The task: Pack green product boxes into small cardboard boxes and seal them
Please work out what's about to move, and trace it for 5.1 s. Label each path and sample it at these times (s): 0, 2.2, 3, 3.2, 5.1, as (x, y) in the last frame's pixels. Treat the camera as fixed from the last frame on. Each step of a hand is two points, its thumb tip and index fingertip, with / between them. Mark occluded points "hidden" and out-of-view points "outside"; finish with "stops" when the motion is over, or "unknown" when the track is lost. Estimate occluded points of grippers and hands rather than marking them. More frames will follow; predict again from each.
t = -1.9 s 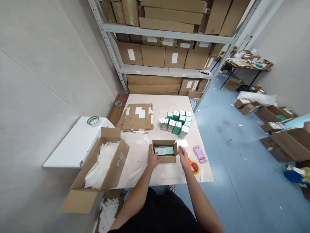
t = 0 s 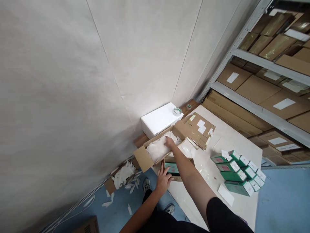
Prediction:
small cardboard box: (175, 169) (203, 182) (204, 181) (203, 182) (201, 179)
green product box: (172, 168) (204, 181) (203, 178) (203, 178) hidden
left hand: (172, 177)/(171, 179) (193, 190)/(197, 177) (195, 175)/(204, 165) (195, 175)/(203, 168) (195, 185)/(196, 168)

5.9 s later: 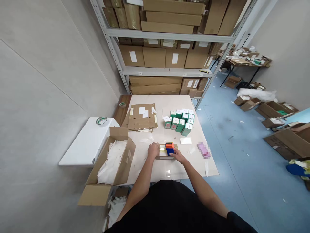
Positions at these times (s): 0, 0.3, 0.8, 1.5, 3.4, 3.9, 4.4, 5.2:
small cardboard box: (165, 152) (164, 153) (164, 153) (164, 153) (164, 153) (168, 152) (177, 151) (177, 151)
orange and blue tape dispenser: (170, 149) (168, 150) (168, 150) (167, 149) (169, 148) (168, 149) (179, 148) (196, 150)
left hand: (160, 147)/(159, 143) (168, 143)/(168, 143) (168, 146)/(166, 147) (164, 142)/(164, 145) unknown
right hand: (169, 154)/(168, 148) (168, 156)/(167, 149) (168, 157)/(167, 149) (167, 150)/(168, 148) (168, 148)/(173, 149) (168, 149)/(173, 148) (180, 149)/(184, 147) (196, 150)/(201, 151)

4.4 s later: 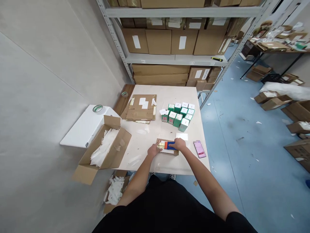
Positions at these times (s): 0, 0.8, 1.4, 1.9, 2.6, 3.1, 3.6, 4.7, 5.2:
small cardboard box: (167, 148) (168, 147) (158, 146) (149, 145) (162, 148) (164, 146) (160, 145) (162, 147) (165, 146)
orange and blue tape dispenser: (169, 145) (188, 149) (175, 148) (151, 142) (162, 144) (176, 146) (176, 147) (161, 145) (178, 149)
left hand: (162, 149)/(159, 141) (161, 148)/(159, 140) (153, 146)/(152, 138) (146, 136)/(147, 134) (156, 140)/(157, 138) (159, 139)/(159, 137) (154, 138)/(157, 137) (158, 140)/(158, 138) (159, 140)/(158, 138)
right hand: (169, 145)/(175, 144) (187, 149)/(192, 150) (175, 147)/(180, 150) (150, 141)/(157, 142) (160, 144)/(167, 142) (175, 147)/(181, 147) (175, 147)/(181, 150) (159, 144)/(166, 144) (177, 148)/(183, 149)

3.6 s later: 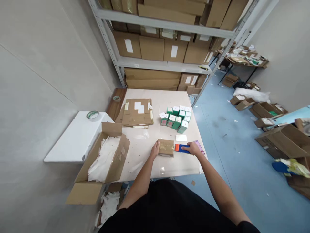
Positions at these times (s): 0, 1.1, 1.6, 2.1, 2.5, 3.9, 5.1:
orange and blue tape dispenser: (182, 148) (166, 148) (183, 150) (191, 150) (177, 145) (175, 144) (188, 154)
left hand: (159, 142)/(160, 141) (161, 143)/(160, 142) (162, 144)/(160, 142) (161, 143)/(159, 142) (151, 142)/(149, 142) (162, 141)/(160, 139) (161, 140)/(160, 139)
right hand: (181, 148)/(187, 150) (165, 147)/(171, 146) (182, 149)/(187, 149) (190, 150)/(195, 151) (177, 144)/(182, 146) (174, 144)/(180, 143) (188, 156)/(188, 155)

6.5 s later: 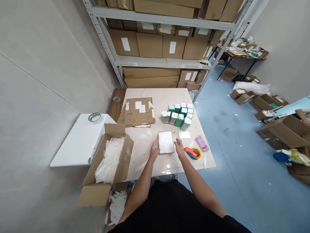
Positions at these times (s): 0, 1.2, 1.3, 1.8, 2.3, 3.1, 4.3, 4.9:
right hand: (175, 141)/(175, 138) (187, 141)/(184, 137) (187, 141)/(183, 137) (191, 132)/(190, 133) (204, 127)/(206, 130) (210, 127)/(210, 130) (206, 123)/(202, 123) (206, 126)/(203, 127)

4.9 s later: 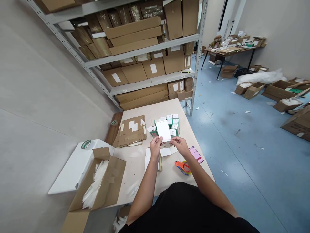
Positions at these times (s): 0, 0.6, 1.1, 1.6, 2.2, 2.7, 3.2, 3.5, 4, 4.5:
white shipping label: (163, 131) (168, 142) (162, 142) (126, 171) outside outside outside outside outside (117, 169)
label backing paper: hidden hidden hidden (133, 169) outside hidden hidden hidden hidden hidden
left hand: (162, 136)/(162, 137) (169, 142)/(169, 140) (159, 145)/(162, 143) (119, 174)/(122, 173) outside outside outside outside outside (124, 184)/(121, 181)
right hand: (170, 140)/(170, 141) (169, 141)/(168, 143) (165, 146)/(164, 148) (136, 165)/(137, 167) (81, 227)/(84, 228) outside unknown

